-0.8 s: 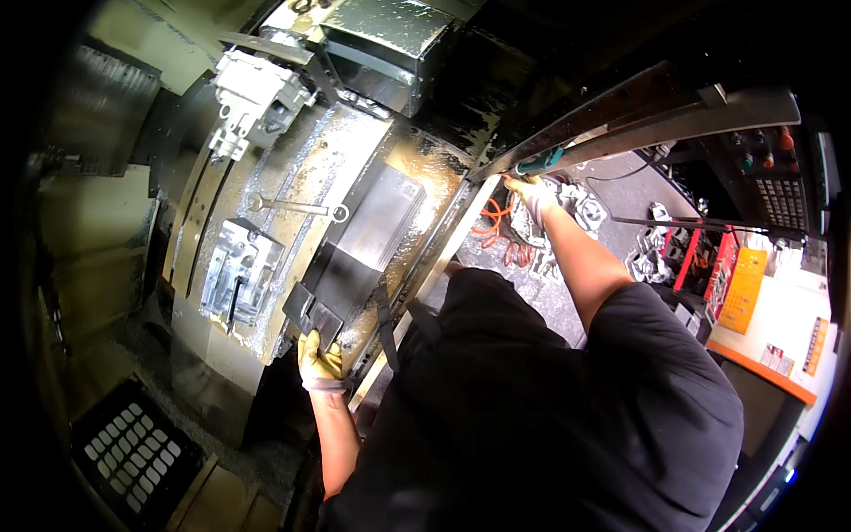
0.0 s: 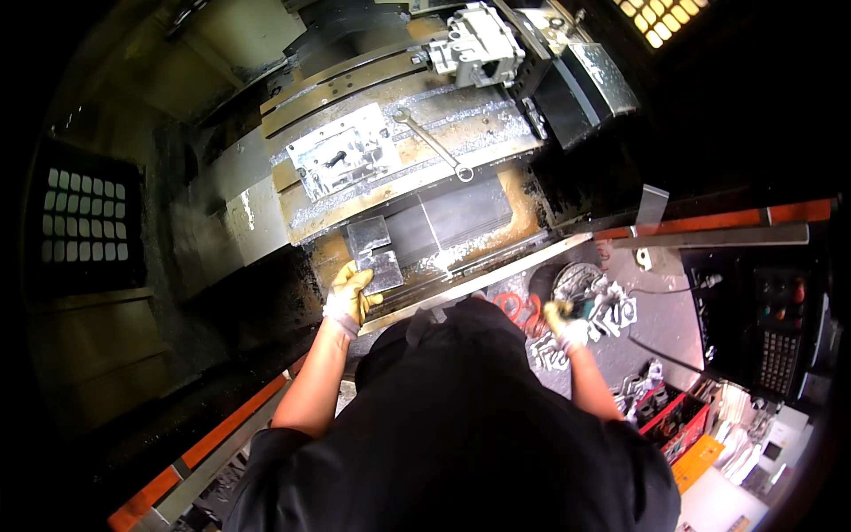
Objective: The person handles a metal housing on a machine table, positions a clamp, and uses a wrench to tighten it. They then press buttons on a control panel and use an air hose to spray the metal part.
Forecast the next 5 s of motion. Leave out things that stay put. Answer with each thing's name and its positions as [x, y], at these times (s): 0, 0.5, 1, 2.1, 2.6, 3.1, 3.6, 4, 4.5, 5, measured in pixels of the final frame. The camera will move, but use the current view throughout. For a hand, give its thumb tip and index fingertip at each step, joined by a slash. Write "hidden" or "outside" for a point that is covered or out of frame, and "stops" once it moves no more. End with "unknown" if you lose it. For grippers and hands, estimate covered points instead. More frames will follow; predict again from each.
slotted dark metal clamp plate: [375, 253] [377, 256] [371, 263] [405, 154] [402, 88] [398, 60] [411, 59] [417, 58] [418, 66] [418, 58]
teal air blow gun with orange hose: [577, 309] [567, 202] [509, 169] [638, 292] [642, 248] [620, 243] [635, 250] stops
left hand: [370, 270]/[372, 259] [373, 272]/[372, 264] [368, 281]/[366, 273] [402, 168]/[398, 161] [407, 92]/[401, 91] [411, 64]/[402, 61] [426, 68]/[406, 55] [425, 49]/[417, 51] [409, 95]/[400, 94] [421, 50]/[409, 48]
right hand: [554, 297]/[552, 303] [570, 227]/[553, 238] [504, 181]/[517, 176] [602, 298]/[609, 285] [622, 246]/[628, 249] [606, 252]/[607, 257] [559, 239]/[559, 236] [546, 228]/[545, 223] [552, 239]/[551, 233] [547, 240]/[546, 234]

